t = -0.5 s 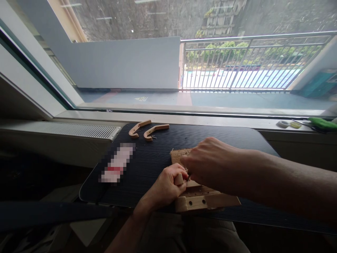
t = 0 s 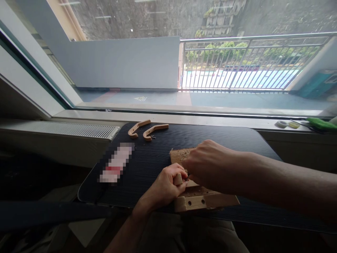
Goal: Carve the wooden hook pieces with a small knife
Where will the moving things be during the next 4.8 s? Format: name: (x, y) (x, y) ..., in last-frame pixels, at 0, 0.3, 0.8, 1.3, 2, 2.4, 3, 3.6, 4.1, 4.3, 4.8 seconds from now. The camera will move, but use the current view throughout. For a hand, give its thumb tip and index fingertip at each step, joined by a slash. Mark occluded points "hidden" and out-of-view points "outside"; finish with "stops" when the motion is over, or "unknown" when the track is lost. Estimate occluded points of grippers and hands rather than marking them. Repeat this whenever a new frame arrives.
left hand: (188, 184)/(185, 185) (188, 183)/(184, 183) (186, 183)/(184, 187) (184, 184)/(184, 185) (179, 184)/(182, 183) (180, 184)/(184, 184) (185, 185)/(183, 186) stops

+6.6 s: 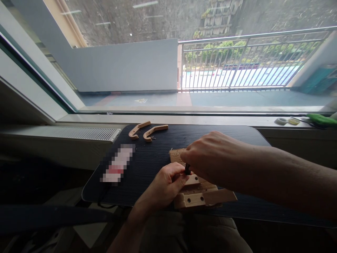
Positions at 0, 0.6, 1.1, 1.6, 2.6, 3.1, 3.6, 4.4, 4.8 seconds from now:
left hand: (190, 175)/(192, 181) (188, 173)/(191, 180) (188, 175)/(190, 182) (188, 175)/(191, 183) (190, 178)/(192, 175) (190, 177)/(193, 174) (188, 183)/(189, 186) (182, 179)/(183, 183) (184, 180)/(183, 183)
right hand: (198, 167)/(192, 170) (198, 168)/(190, 170) (202, 172)/(190, 172) (202, 170)/(188, 171) (200, 169)/(192, 177) (201, 171)/(194, 174) (204, 173)/(204, 179) (203, 172)/(190, 171) (199, 170)/(193, 171)

